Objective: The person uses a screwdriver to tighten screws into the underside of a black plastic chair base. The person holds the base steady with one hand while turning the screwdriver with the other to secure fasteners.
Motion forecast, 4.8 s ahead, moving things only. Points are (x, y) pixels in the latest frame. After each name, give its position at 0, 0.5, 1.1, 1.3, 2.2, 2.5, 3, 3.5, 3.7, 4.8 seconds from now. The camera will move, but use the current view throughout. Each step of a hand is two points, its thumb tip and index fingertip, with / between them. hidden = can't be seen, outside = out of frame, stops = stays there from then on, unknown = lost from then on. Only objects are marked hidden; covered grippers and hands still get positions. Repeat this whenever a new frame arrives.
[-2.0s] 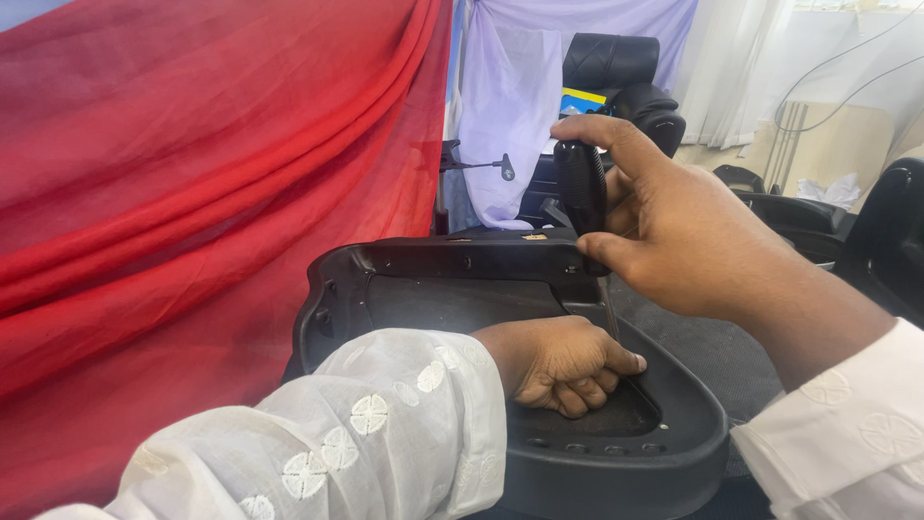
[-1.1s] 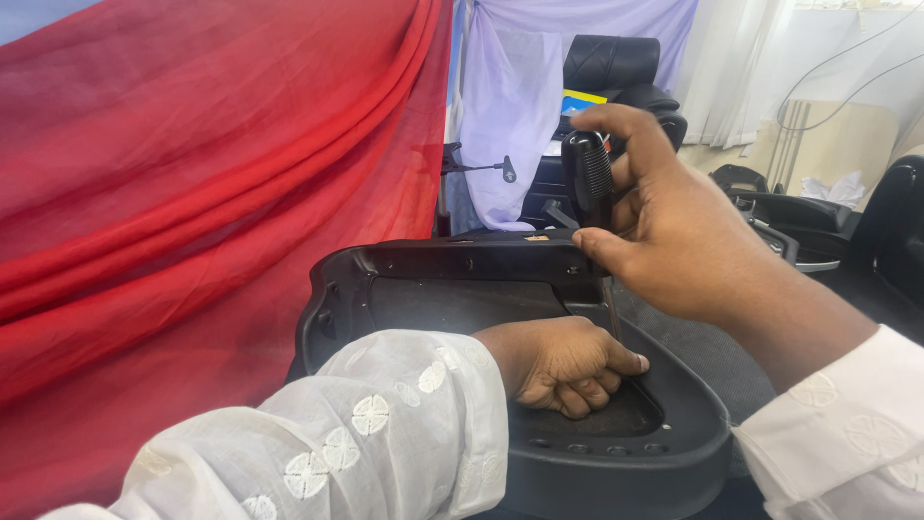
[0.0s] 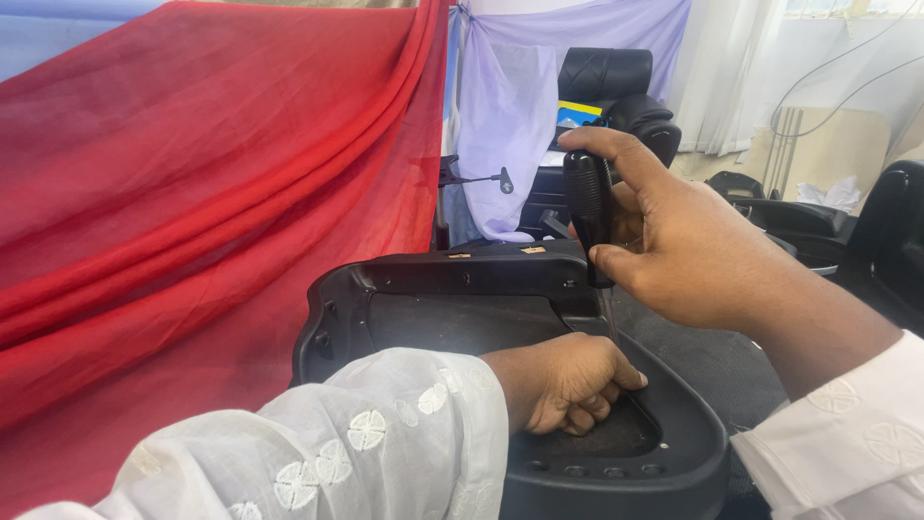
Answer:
right hand: (587, 252)/(565, 138) (593, 256)/(581, 144) (573, 246)/(573, 130) (582, 249)/(580, 142) (593, 255)/(593, 150) (586, 252)/(595, 156) (585, 249)/(584, 141) (587, 255)/(585, 123) (592, 268)/(596, 148) (586, 258)/(568, 141)

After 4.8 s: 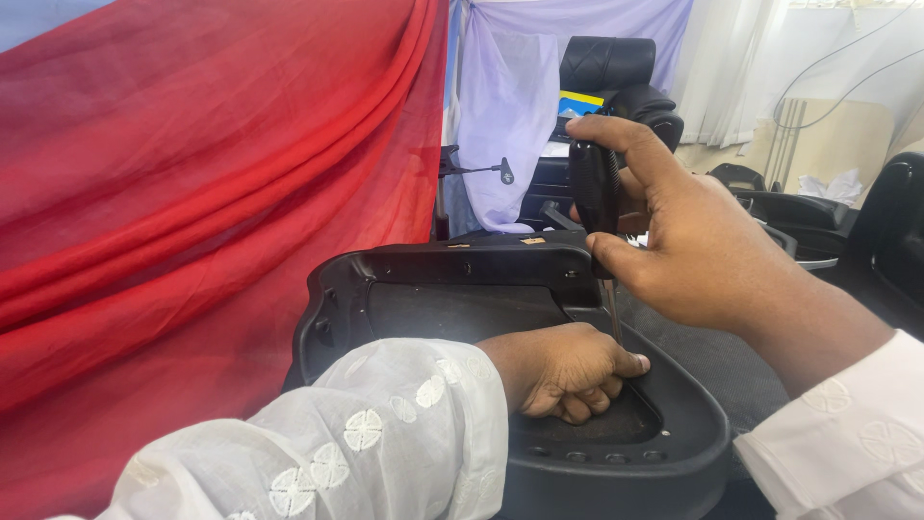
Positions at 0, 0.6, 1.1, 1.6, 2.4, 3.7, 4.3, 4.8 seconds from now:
black-handled screwdriver: (601, 231) (609, 231) (606, 232) (600, 232) (598, 232) (613, 225) (619, 225) (773, 171)
left hand: (645, 363)/(619, 373) (644, 365)/(622, 380) (643, 365)/(620, 377) (642, 364)/(619, 373) (646, 369)/(621, 377) (658, 389)/(629, 392) (656, 391)/(626, 392) (614, 363)/(610, 366)
right hand: (587, 245)/(569, 126) (585, 244)/(594, 144) (581, 239)/(570, 119) (589, 229)/(585, 130) (585, 235)/(568, 116) (600, 229)/(603, 113) (593, 240)/(607, 127) (771, 143)/(847, 62)

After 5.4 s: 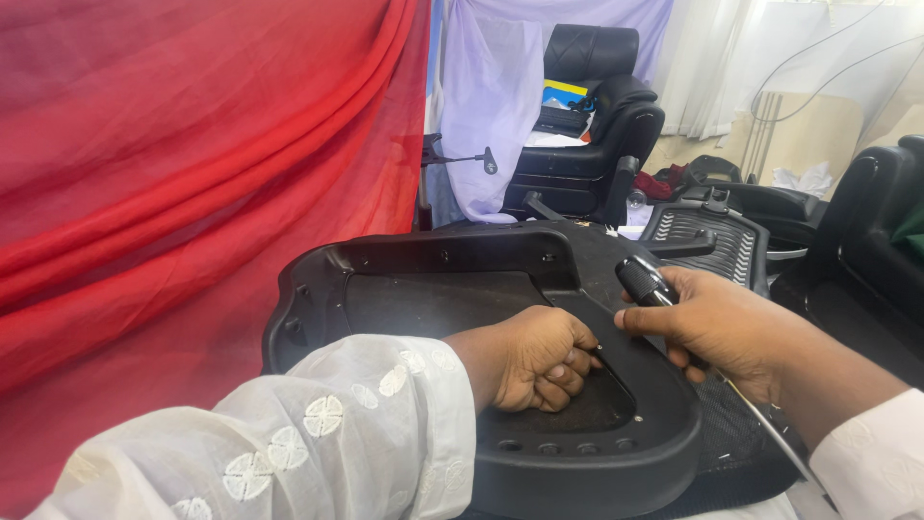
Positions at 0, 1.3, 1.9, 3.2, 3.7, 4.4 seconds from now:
black-handled screwdriver: (687, 337) (638, 314) (627, 322) (619, 316) (616, 321) (614, 323)
left hand: (592, 342)/(596, 359) (592, 325)/(593, 357) (575, 298)/(598, 364) (563, 283)/(597, 363) (563, 275)/(598, 365) (565, 272)/(597, 364)
right hand: (616, 317)/(627, 313) (602, 347)/(615, 338) (605, 367)/(607, 352) (611, 357)/(616, 353) (603, 364)/(610, 349) (598, 365)/(610, 350)

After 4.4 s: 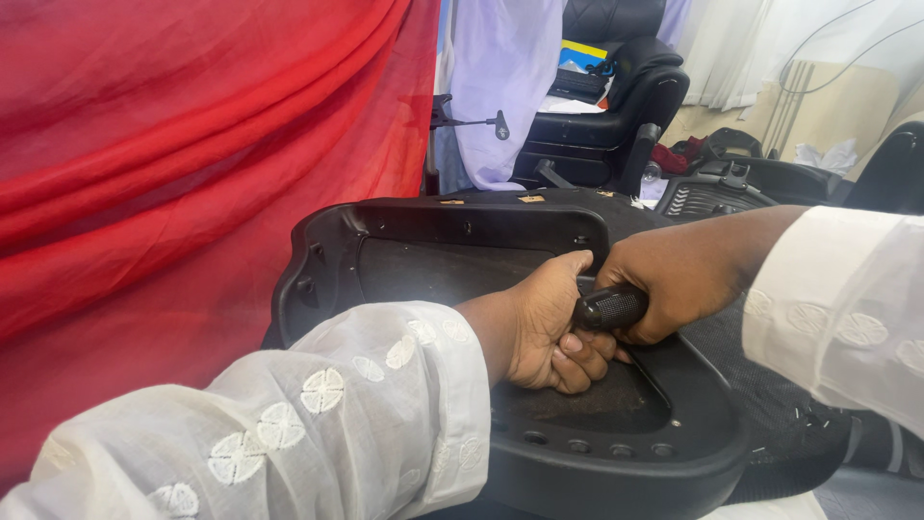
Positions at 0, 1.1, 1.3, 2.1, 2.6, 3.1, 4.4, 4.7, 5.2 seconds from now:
black-handled screwdriver: (640, 300) (667, 298) (687, 282) (704, 281) (730, 281) (815, 136) (722, 200) stops
black plastic chair base: (505, 335) (504, 329) (495, 324) (496, 298) (512, 292) (528, 324) (535, 335) stops
left hand: (586, 245)/(619, 343) (584, 241)/(623, 341) (635, 315)/(623, 329) (659, 307)/(638, 299) (684, 303)/(670, 306) (674, 351)/(653, 345) (668, 359)/(648, 357) (671, 360)/(642, 353) (672, 360)/(652, 360)
right hand: (621, 345)/(633, 329) (633, 323)/(619, 302) (638, 298)/(648, 273) (649, 264)/(635, 233) (675, 257)/(666, 238) (844, 100)/(827, 72) (721, 191)/(731, 149) stops

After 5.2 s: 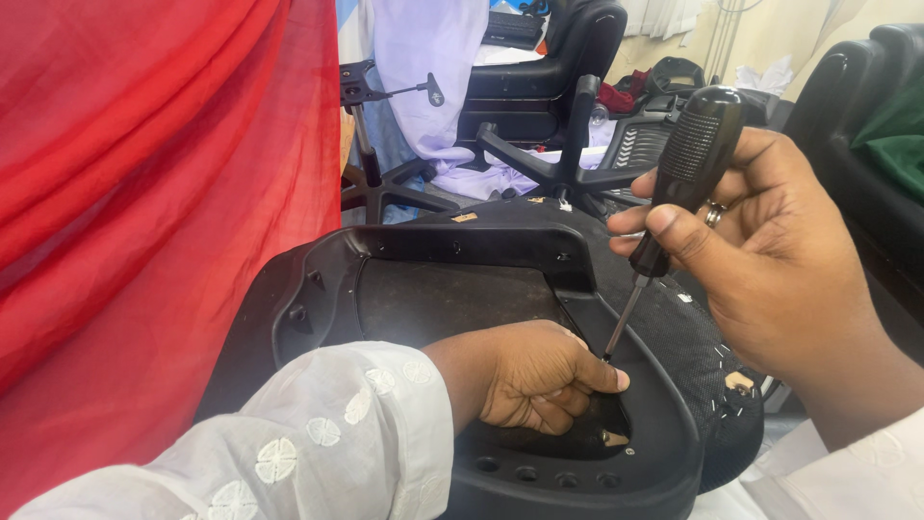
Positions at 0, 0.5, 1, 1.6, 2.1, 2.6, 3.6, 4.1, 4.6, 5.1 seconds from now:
black-handled screwdriver: (668, 217) (617, 231) (622, 239) (632, 238) (630, 239) (641, 240) (630, 242) (665, 230) (650, 241) (636, 244)
right hand: (665, 213)/(682, 154) (624, 254)/(598, 107) (621, 249)/(604, 101) (629, 263)/(635, 126) (620, 262)/(635, 116) (644, 251)/(652, 114) (636, 250)/(652, 118) (652, 230)/(699, 104) (643, 253)/(662, 117) (624, 255)/(634, 122)

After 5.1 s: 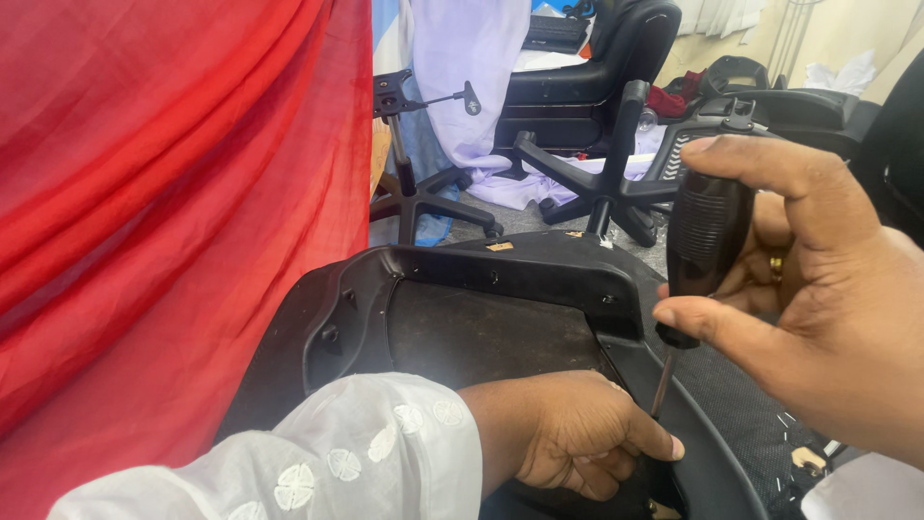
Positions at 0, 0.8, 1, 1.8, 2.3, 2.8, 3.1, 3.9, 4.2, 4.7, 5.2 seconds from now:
black-handled screwdriver: (692, 292) (695, 286) (698, 288) (704, 285) (717, 280) (703, 283) (707, 287) (740, 283) (732, 278) (757, 273) (738, 277)
left hand: (676, 451)/(638, 429) (680, 446)/(650, 433) (682, 446)/(653, 433) (679, 447)/(653, 434) (678, 442)/(657, 434) (680, 444)/(643, 424) (680, 443)/(653, 433) (681, 447)/(651, 433) (680, 443)/(654, 432) (683, 452)/(653, 434) (693, 453)/(661, 440)
right hand: (676, 301)/(696, 153) (693, 309)/(695, 152) (695, 303)/(699, 158) (684, 305)/(705, 146) (717, 294)/(718, 145) (723, 257)/(716, 140) (691, 268)/(704, 155) (741, 147)/(761, 157) (803, 135)/(715, 182) (783, 134)/(778, 150) (754, 137)/(729, 189)

